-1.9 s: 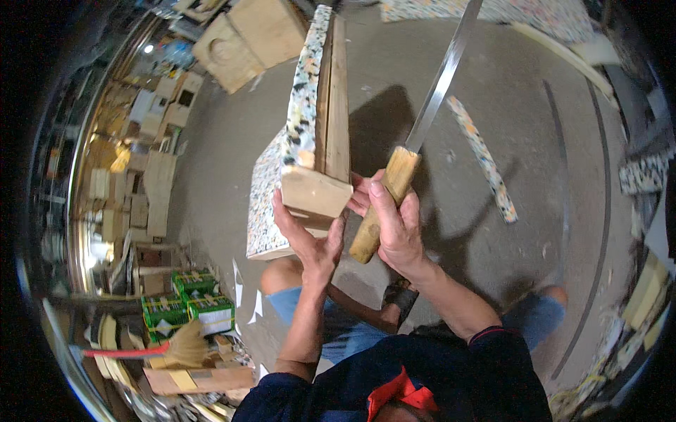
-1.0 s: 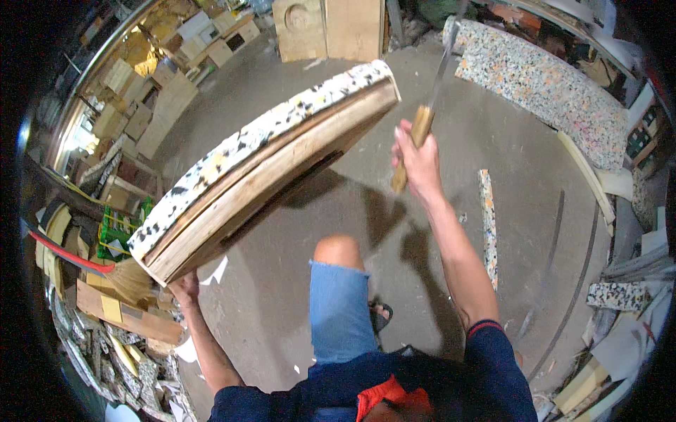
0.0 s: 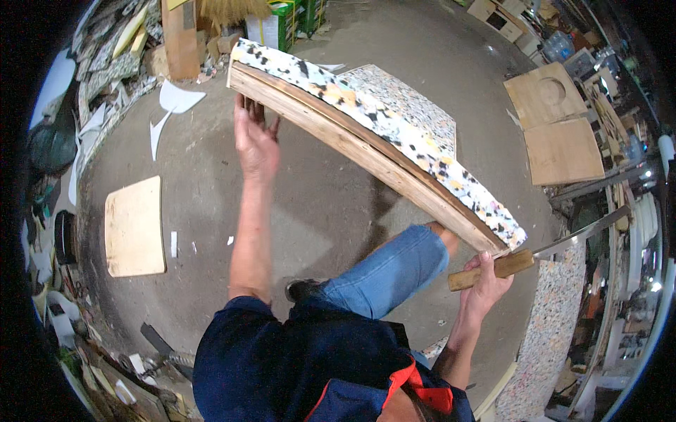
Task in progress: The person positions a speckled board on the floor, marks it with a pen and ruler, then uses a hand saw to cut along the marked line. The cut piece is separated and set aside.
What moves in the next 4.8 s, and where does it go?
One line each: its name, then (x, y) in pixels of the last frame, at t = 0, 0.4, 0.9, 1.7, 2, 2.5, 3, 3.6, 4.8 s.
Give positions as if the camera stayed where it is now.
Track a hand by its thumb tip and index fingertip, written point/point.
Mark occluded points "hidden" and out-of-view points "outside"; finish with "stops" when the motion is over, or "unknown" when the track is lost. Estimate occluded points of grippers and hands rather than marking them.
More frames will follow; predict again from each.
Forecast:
long knife with wooden handle: (539, 253) (529, 245) (476, 165) (495, 183) (474, 173) (485, 177) (497, 187) (504, 191) (494, 196)
left hand: (241, 95)/(250, 79) (231, 98)/(248, 74) (229, 95)/(248, 72) (226, 93)/(243, 74) (224, 93)/(243, 73) (227, 89)/(245, 76) (224, 90)/(242, 78) (230, 85)/(247, 78) (232, 73)/(246, 68)
right hand: (485, 248)/(496, 247) (512, 283)/(519, 258) (520, 212)/(507, 159) (533, 213)/(514, 172) (520, 206)/(502, 163) (531, 208)/(512, 164) (537, 216)/(518, 175) (540, 217)/(523, 180) (546, 230)/(525, 189)

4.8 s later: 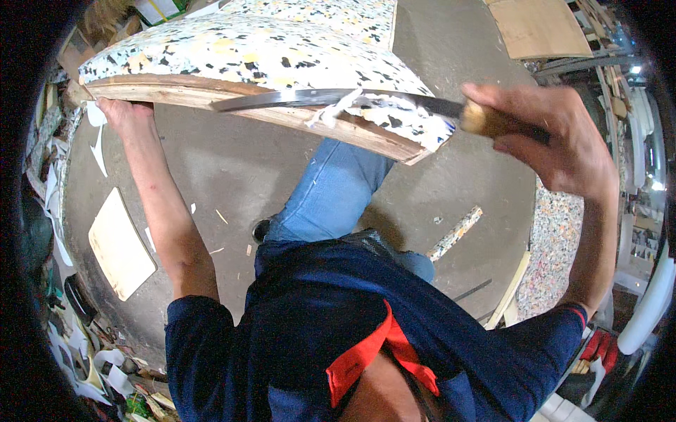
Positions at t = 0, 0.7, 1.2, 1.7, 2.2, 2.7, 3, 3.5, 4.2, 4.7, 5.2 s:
wooden panel topped with speckled foam: (285, 63) (286, 60) (286, 60) (282, 59) (282, 56) (287, 56) (286, 53) (285, 52) (280, 48) (291, 52) (299, 36)
long knife with wooden handle: (431, 104) (470, 114) (480, 121) (475, 120) (479, 127) (477, 134) (478, 154) (560, 173) (467, 117) (477, 118) (495, 101)
short speckled foam offcut: (359, 108) (356, 117) (345, 117) (361, 119) (364, 119) (368, 126) (391, 151) (329, 220) stops
left hand: (94, 84)/(109, 62) (94, 83)/(110, 60) (96, 79)/(112, 56) (98, 77)/(113, 55) (94, 74)/(109, 51) (97, 72)/(109, 51) (95, 69)/(109, 47) (101, 70)/(120, 44) (109, 82)/(119, 73) (105, 65)/(119, 55) (154, 111)/(143, 81)
right hand: (512, 151)/(478, 96) (531, 161)/(506, 105) (537, 167)/(518, 111) (529, 162)/(506, 108) (533, 175)/(517, 120) (526, 180)/(517, 133) (522, 192)/(517, 155) (534, 204)/(535, 198) (448, 133)/(431, 119) (456, 130)/(443, 116) (472, 99)/(462, 90)

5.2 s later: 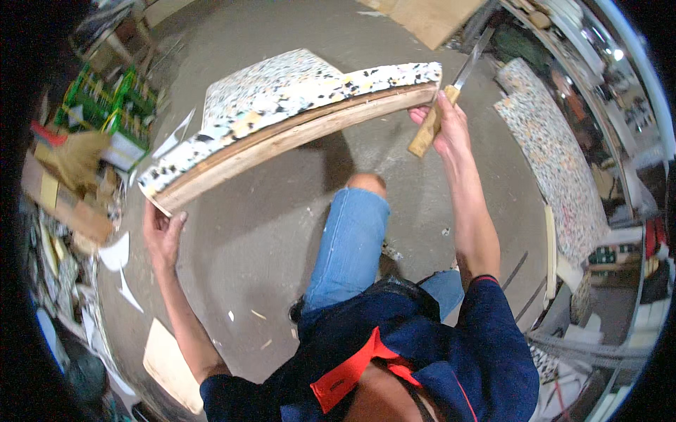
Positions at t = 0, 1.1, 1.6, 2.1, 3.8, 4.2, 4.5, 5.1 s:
wooden panel topped with speckled foam: (285, 114) (361, 149) (353, 142) stops
long knife with wooden handle: (456, 87) (445, 213) (430, 247) (424, 243) (389, 240) (388, 242) (388, 238) (375, 263)
left hand: (182, 212)/(159, 186) (393, 237)/(408, 212) (393, 200)/(391, 178) (372, 226)/(391, 182) (363, 216)/(392, 189) (366, 214)/(394, 188) unknown
right hand: (442, 93)/(430, 94) (434, 212)/(429, 211) (414, 261)/(427, 254) (406, 262)/(426, 253) (375, 260)/(390, 253) (371, 266)/(387, 258) (369, 265)/(387, 255) (358, 286)/(380, 275)

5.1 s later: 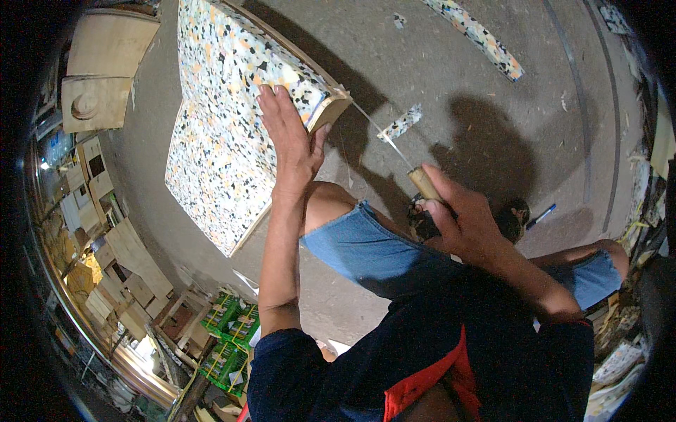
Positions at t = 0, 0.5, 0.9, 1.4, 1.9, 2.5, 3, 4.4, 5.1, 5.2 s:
long knife with wooden handle: (399, 155) (412, 139) (447, 131) (452, 127) (474, 109) (475, 108) (402, 69) (293, 9) stops
right hand: (426, 201)/(424, 154) (431, 192)/(430, 153) (463, 176)/(463, 150) (468, 172)/(468, 145) (485, 148)/(483, 127) (474, 132)/(480, 109) (415, 105)/(418, 77) (309, 25)/(308, 10) (304, 18)/(306, 8) (306, 20)/(309, 10)

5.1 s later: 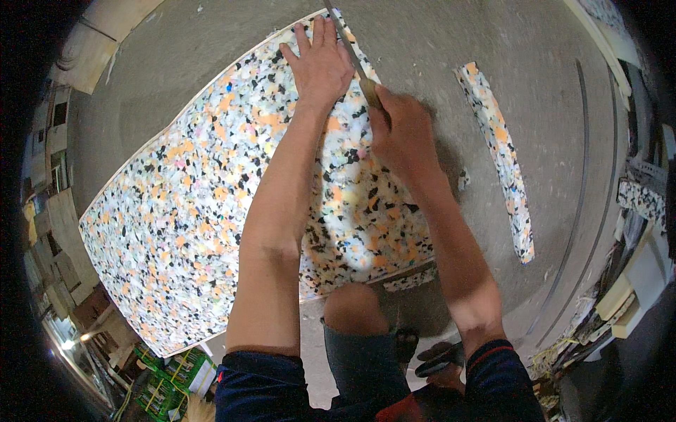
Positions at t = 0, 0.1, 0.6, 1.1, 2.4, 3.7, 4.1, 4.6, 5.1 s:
long knife with wooden handle: (360, 72) (367, 83) (371, 87) (370, 85) (373, 93) (382, 109) (386, 114) (393, 130) (396, 140)
long thin foam sliver: (356, 51) (356, 51) (356, 51) (356, 51) (365, 67) (373, 75) (376, 81) (383, 94) (388, 101)
right hand: (375, 112)/(382, 91) (379, 120)/(387, 99) (382, 127)/(392, 106) (382, 124)/(390, 109) (382, 136)/(392, 119) (396, 157)/(405, 132) (400, 165)/(409, 141) (404, 181)/(411, 153) (409, 196)/(416, 168)

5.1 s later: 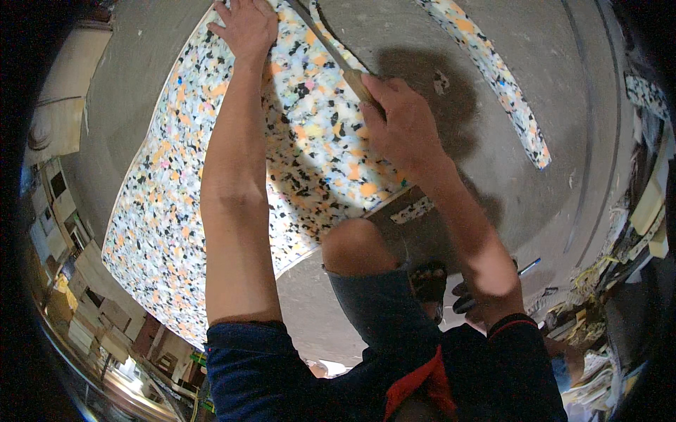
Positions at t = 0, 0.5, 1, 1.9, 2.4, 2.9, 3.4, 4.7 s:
long knife with wooden handle: (340, 62) (354, 77) (370, 99) (386, 109) (396, 123) (410, 139) (415, 148) (444, 192)
long thin foam sliver: (325, 32) (330, 34) (347, 51) (364, 50) (356, 45) (368, 36) (368, 41) (378, 54)
left hand: outside (321, 43)/(335, 20) (329, 52)/(344, 37) (354, 69)/(371, 60) (349, 70)/(363, 61) (381, 105)/(400, 97) (382, 113)/(405, 110) (389, 132)/(421, 135)
right hand: (372, 112)/(373, 83) (379, 130)/(383, 101) (394, 149)/(397, 121) (405, 160)/(409, 134) (415, 174)/(419, 147) (424, 190)/(429, 161) (431, 198)/(434, 170) (453, 233)/(459, 209)

